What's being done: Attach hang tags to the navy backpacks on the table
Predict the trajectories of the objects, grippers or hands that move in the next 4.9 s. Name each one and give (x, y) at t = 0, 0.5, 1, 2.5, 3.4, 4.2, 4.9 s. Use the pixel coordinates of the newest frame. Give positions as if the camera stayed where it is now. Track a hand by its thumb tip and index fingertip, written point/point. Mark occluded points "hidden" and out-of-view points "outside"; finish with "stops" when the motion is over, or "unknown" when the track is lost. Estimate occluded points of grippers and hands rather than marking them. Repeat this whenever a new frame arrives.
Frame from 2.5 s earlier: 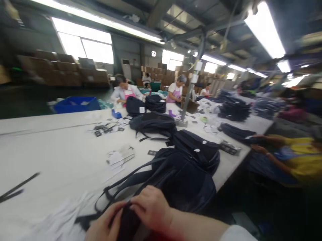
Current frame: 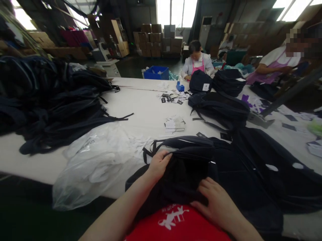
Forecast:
navy backpack with front zipper: (179, 171) (169, 168) (175, 171) (152, 152) (161, 158) (167, 154) (168, 157)
thin white pouch: hidden hidden hidden (89, 181) (142, 189) (160, 184) (167, 158)
left hand: (172, 154)/(173, 159) (180, 167)/(180, 168) (165, 159)/(167, 163) (80, 178)/(86, 171) (117, 179)/(136, 174) (126, 176)/(131, 176) (160, 158)/(161, 147)

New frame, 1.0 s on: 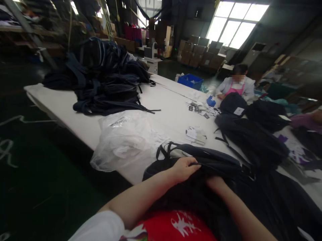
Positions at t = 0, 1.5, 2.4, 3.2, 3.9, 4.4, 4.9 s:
navy backpack with front zipper: (201, 181) (188, 152) (200, 163) (201, 162) (200, 165) (200, 167) (195, 164)
thin white pouch: hidden (130, 152) (175, 182) (186, 186) (199, 165) (197, 171) (194, 177)
left hand: (201, 165)/(199, 169) (126, 147)/(129, 143) (158, 162)/(168, 165) (154, 162)/(158, 165) (193, 162)/(196, 152) (203, 186)/(209, 172) (194, 161)/(195, 150)
right hand: (199, 173)/(195, 170) (171, 176)/(160, 169) (186, 182)/(180, 183) (198, 174)/(190, 171) (202, 162)/(198, 158) unknown

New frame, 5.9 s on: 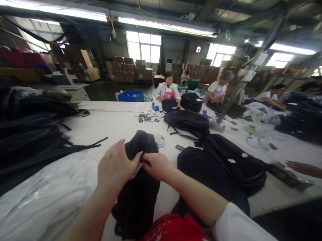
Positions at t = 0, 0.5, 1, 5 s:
navy backpack with front zipper: (139, 184) (136, 184) (133, 174) (209, 179)
thin white pouch: (137, 170) (131, 163) (125, 155) hidden
left hand: (138, 151)/(124, 141) (135, 147)/(127, 151) (125, 141)/(118, 146) unknown
right hand: (142, 163)/(144, 164) (139, 179)/(139, 182) (141, 228)/(145, 228) unknown

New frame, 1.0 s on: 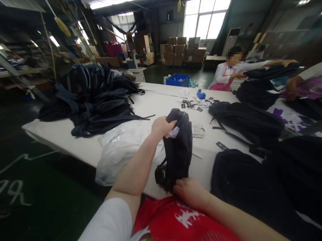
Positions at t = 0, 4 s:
navy backpack with front zipper: (176, 151) (261, 196)

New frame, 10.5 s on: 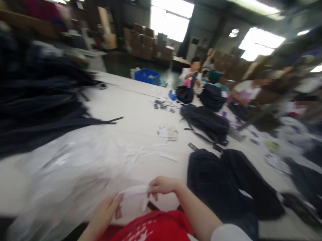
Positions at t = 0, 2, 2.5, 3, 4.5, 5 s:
navy backpack with padded straps: (40, 117) (38, 119) (36, 110) (145, 135) (156, 164) (173, 188)
thin white pouch: (133, 199) hidden hidden (177, 151) (233, 197) (218, 172)
left hand: (125, 194)/(122, 213) (38, 134)/(37, 133) (29, 86)/(28, 88) (127, 65)/(126, 78) (150, 165)/(141, 150) (158, 196)/(155, 176)

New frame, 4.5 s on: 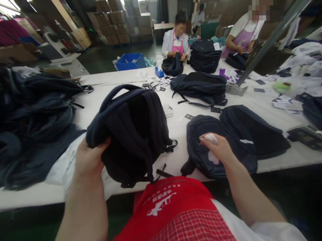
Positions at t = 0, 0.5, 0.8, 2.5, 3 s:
navy backpack with padded straps: (132, 137) (145, 149) (137, 154) (173, 138) (174, 148)
thin white pouch: (212, 146) (188, 127) (161, 120) (207, 129) hidden
left hand: (115, 138)/(107, 129) (133, 161)/(132, 147) (129, 168)/(132, 148) (179, 161)/(176, 153) (132, 146)/(135, 124)
right hand: (200, 140)/(200, 139) (177, 128)/(178, 124) (156, 126)/(147, 114) (196, 126)/(197, 123) unknown

